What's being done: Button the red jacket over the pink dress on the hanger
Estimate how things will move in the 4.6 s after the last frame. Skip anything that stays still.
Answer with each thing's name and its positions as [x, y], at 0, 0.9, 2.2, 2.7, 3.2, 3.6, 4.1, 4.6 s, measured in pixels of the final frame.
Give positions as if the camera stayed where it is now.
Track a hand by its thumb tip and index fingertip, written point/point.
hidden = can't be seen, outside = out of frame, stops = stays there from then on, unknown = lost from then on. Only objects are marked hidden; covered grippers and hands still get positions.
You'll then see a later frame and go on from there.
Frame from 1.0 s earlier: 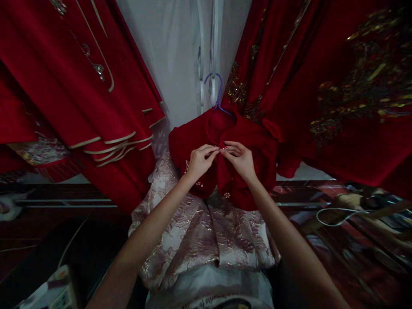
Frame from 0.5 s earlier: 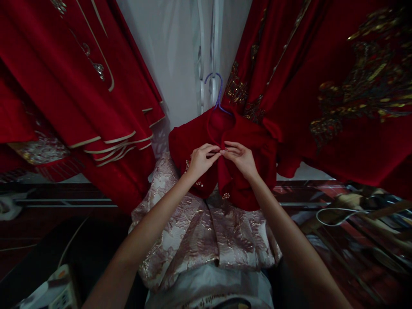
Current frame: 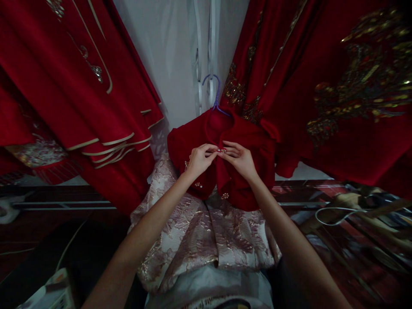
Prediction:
left hand: [219, 152]/[220, 150] [219, 156]/[221, 149] [217, 160]/[222, 158] [220, 161]/[222, 155] [195, 165]/[186, 162] [195, 165]/[189, 161] [193, 163]/[192, 159] [194, 164]/[193, 162]
right hand: [221, 154]/[223, 143] [222, 148]/[224, 142] [214, 184]/[224, 172] [244, 169]/[245, 170] [242, 188]/[240, 173] [203, 167]/[205, 164] [197, 162]/[197, 160] [198, 160]/[196, 159]

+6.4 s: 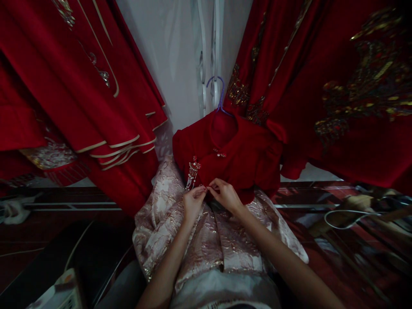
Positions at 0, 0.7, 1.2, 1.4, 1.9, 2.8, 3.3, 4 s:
left hand: [207, 191]/[206, 187] [199, 190]/[198, 186] [207, 197]/[207, 189] [205, 196]/[206, 190] [205, 194]/[206, 192] [208, 195]/[206, 191] [208, 195]/[206, 195] [201, 167]/[201, 163]
right hand: [210, 188]/[210, 188] [217, 180]/[214, 180] [215, 189]/[213, 189] [216, 190]/[214, 187] [212, 193]/[209, 189] [214, 193]/[214, 191] [213, 194]/[213, 191] [229, 194]/[226, 190]

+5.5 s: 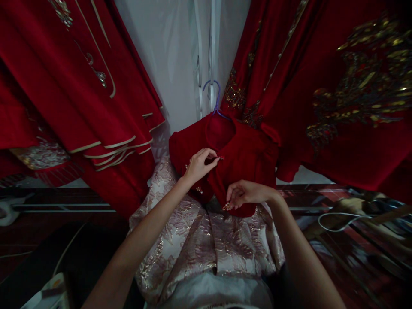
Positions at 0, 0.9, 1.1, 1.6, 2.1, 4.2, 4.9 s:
red jacket with jeweled buttons: [223, 163] [223, 163] [223, 162] [223, 162] [223, 162] [213, 189] [216, 189]
pink brocade dress: [205, 238] [205, 238] [205, 238] [205, 238] [205, 238] [205, 238] [207, 220]
right hand: [234, 207]/[229, 202] [226, 194]/[224, 194] [227, 193]/[224, 192] [226, 194]/[223, 191] [224, 194]/[221, 192] [260, 169]/[254, 169] [256, 131]/[252, 126]

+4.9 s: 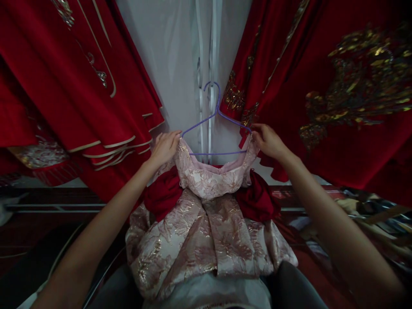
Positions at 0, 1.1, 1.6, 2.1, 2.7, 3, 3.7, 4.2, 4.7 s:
pink brocade dress: [207, 219] [212, 227] [211, 226] [211, 226] [207, 219] stops
left hand: [178, 137]/[182, 133] [206, 157]/[205, 162] [209, 166]/[208, 169] [211, 167]/[210, 169] [177, 142]/[178, 144] [157, 150]/[159, 153] [166, 135]/[168, 139] [152, 148]/[155, 152] [151, 150]/[154, 155]
right hand: [254, 133]/[250, 127] [254, 162]/[251, 165] [280, 153]/[277, 154] [275, 146]/[272, 145] [250, 132]/[251, 137] [250, 131]/[252, 136] [253, 130]/[256, 137] stops

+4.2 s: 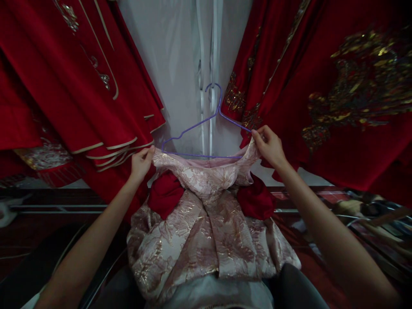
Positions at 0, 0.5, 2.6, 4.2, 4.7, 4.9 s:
red jacket with jeweled buttons: [211, 194] [211, 194] [202, 173] [218, 160] [222, 160] [222, 161]
pink brocade dress: [209, 219] [209, 219] [209, 220] [208, 238] stops
left hand: [154, 149]/[157, 153] [153, 151]/[155, 156] [168, 127]/[166, 127] [195, 141]/[196, 142] [198, 144]/[197, 141] [200, 144]/[198, 142]

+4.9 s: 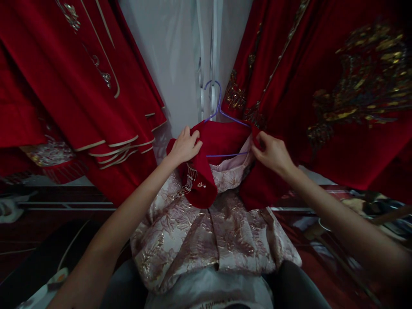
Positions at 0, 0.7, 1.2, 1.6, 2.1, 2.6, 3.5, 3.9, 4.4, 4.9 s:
left hand: [200, 142]/[199, 140] [214, 157]/[213, 155] [212, 163]/[207, 156] [215, 164]/[212, 158] [217, 162]/[216, 156] [216, 161]/[216, 157] [216, 164]/[219, 161] [219, 164]/[221, 157] [200, 173]/[194, 171] [194, 170]/[192, 168]
right hand: [252, 144]/[258, 145] [217, 161]/[221, 156] [218, 165]/[219, 155] [218, 160]/[221, 157] [220, 160]/[222, 154] [220, 159]/[221, 154] [212, 182]/[222, 157] [243, 171]/[240, 161] [225, 194]/[221, 182] [208, 175]/[204, 172]

